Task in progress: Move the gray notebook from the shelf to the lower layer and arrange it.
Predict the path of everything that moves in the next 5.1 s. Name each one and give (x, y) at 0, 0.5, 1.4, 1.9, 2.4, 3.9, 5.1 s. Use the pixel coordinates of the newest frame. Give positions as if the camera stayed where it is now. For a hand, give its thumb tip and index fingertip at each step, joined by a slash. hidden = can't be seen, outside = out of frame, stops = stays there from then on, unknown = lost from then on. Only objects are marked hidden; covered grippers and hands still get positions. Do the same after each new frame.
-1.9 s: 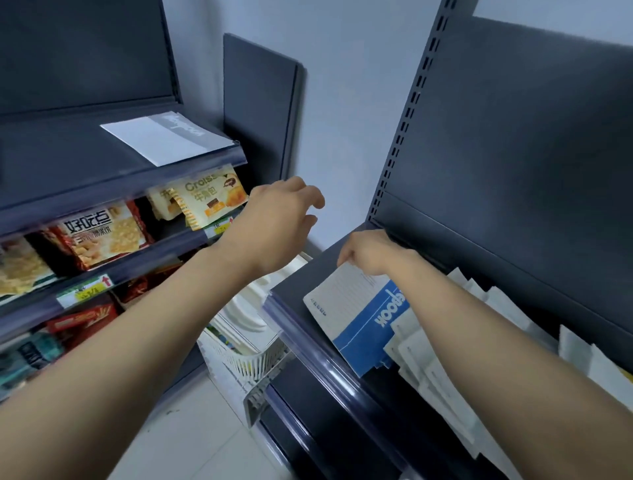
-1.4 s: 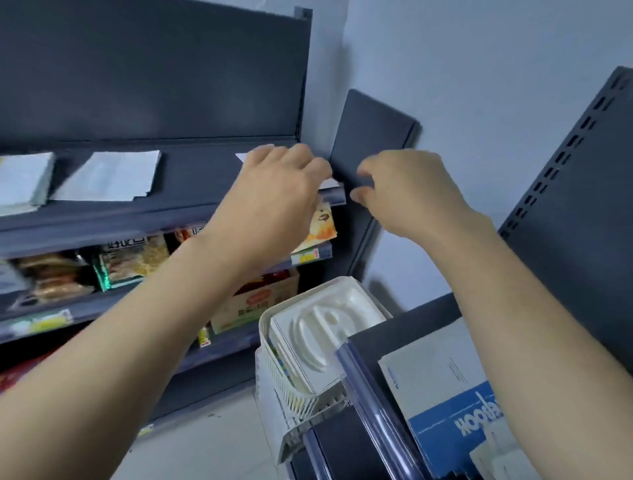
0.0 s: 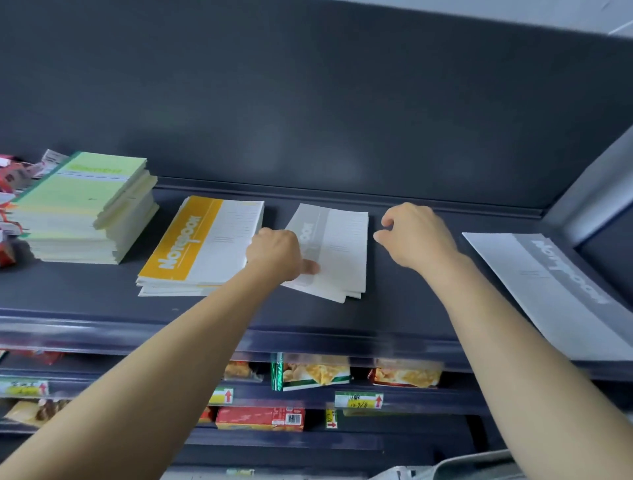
gray notebook: (329, 247) (284, 210) (304, 183) (613, 396) hidden hidden hidden
gray notebook: hidden (334, 252) (384, 227) outside hidden hidden hidden
left hand: (321, 264)/(287, 256) (246, 217)/(240, 207) (254, 183)/(259, 176) (499, 332)/(516, 346) unknown
right hand: (386, 232)/(392, 237) (354, 243)/(375, 243) (427, 228)/(443, 215) outside unknown

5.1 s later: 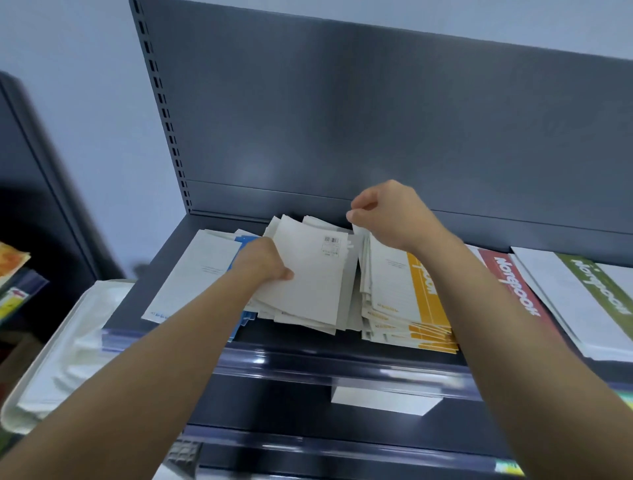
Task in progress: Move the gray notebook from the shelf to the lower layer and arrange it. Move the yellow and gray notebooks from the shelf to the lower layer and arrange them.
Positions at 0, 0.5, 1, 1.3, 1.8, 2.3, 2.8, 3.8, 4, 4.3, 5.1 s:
gray notebook: (307, 269) (337, 209) (302, 275) stops
left hand: (290, 271)/(269, 258) (290, 189)/(299, 177) (280, 198)/(297, 190) (180, 159)/(200, 137) unknown
right hand: (353, 208)/(357, 210) (405, 136)/(396, 139) (352, 159)/(356, 150) (252, 141)/(260, 113) outside unknown

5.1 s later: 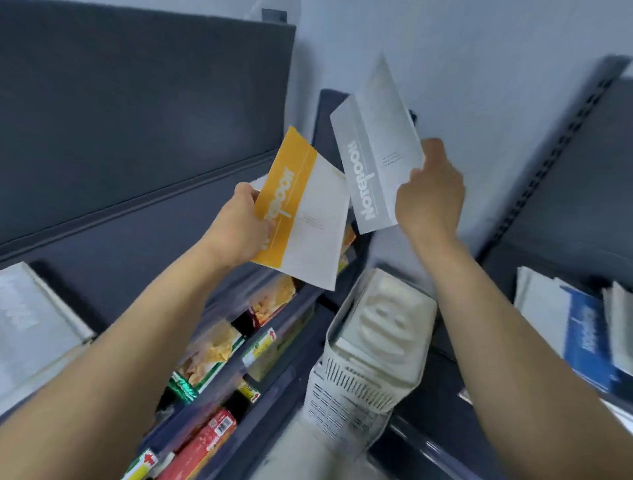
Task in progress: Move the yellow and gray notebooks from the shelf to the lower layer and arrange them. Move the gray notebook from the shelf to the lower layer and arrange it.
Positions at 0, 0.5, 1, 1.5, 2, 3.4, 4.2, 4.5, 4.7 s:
gray notebook: (376, 153) outside outside outside outside outside stops
yellow and white notebook: (304, 211) (629, 283) outside outside outside hidden hidden hidden hidden
left hand: (268, 216)/(262, 199) (569, 267)/(578, 263) outside outside outside outside (391, 223)/(387, 192) (132, 333)/(107, 295) outside
right hand: (427, 182)/(417, 157) outside outside outside outside outside (463, 144)/(442, 137) (262, 200)/(251, 189) (79, 236)/(82, 213)

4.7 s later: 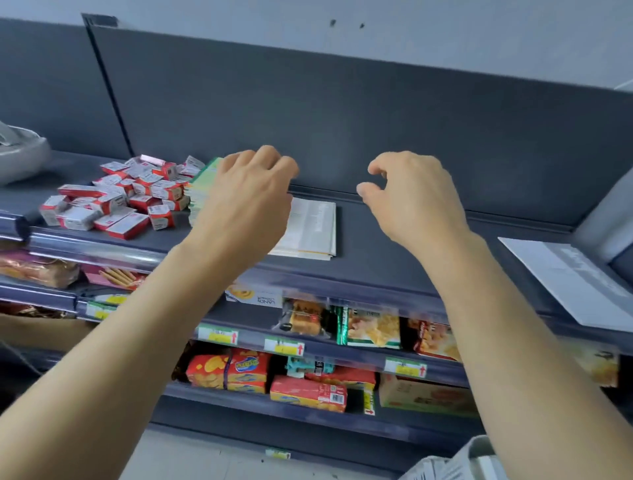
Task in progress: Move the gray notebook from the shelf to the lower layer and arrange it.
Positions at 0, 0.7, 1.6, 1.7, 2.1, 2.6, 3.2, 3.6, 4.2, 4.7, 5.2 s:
gray notebook: (305, 227) (300, 223) (373, 185) (375, 185) (386, 177) (554, 240) hidden hidden hidden hidden hidden
gray notebook: hidden hidden (307, 231) (305, 232) (318, 208) (431, 242) outside hidden hidden hidden hidden
left hand: (276, 187)/(283, 173) (269, 198)/(274, 186) (308, 236)/(279, 216) (304, 236)/(274, 217) (290, 198)/(287, 198) (395, 219)/(391, 220) outside unknown
right hand: (373, 181)/(380, 174) (310, 232)/(330, 226) (405, 184)/(400, 178) (408, 183)/(403, 177) (419, 179)/(413, 171) (583, 259)/(577, 241) unknown

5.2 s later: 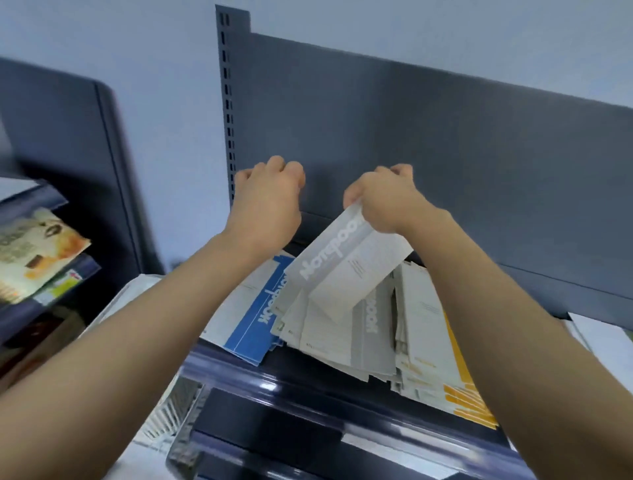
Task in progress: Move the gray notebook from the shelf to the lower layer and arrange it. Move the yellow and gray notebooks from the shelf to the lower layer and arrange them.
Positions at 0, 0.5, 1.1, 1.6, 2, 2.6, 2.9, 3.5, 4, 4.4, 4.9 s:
gray notebook: (346, 259) (351, 254) (327, 307) stops
left hand: (282, 187)/(294, 177) (287, 205)/(282, 188) (293, 219)/(286, 200) outside unknown
right hand: (383, 200)/(345, 212) (395, 229)/(396, 243) (361, 244)/(390, 250) outside unknown

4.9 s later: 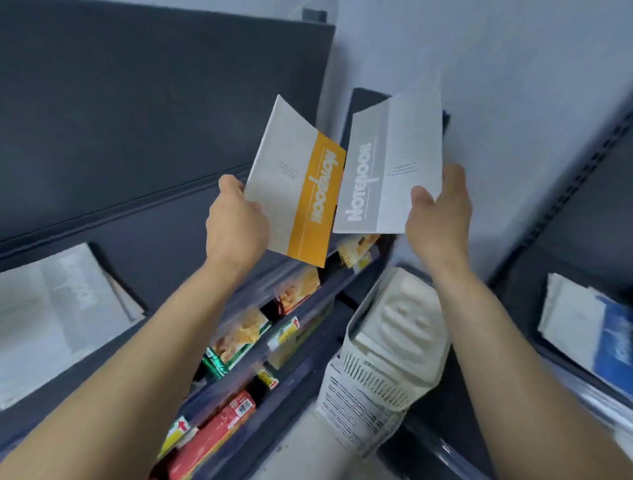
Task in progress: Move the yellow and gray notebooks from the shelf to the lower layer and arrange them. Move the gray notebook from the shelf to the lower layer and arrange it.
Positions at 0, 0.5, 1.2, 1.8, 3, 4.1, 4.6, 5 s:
gray notebook: (391, 163) outside outside outside outside outside outside outside
yellow and white notebook: (296, 185) (603, 253) outside outside outside outside hidden hidden
left hand: (245, 203)/(243, 195) (534, 249)/(535, 238) outside outside outside outside outside outside
right hand: (428, 187)/(426, 171) outside outside outside outside outside outside outside

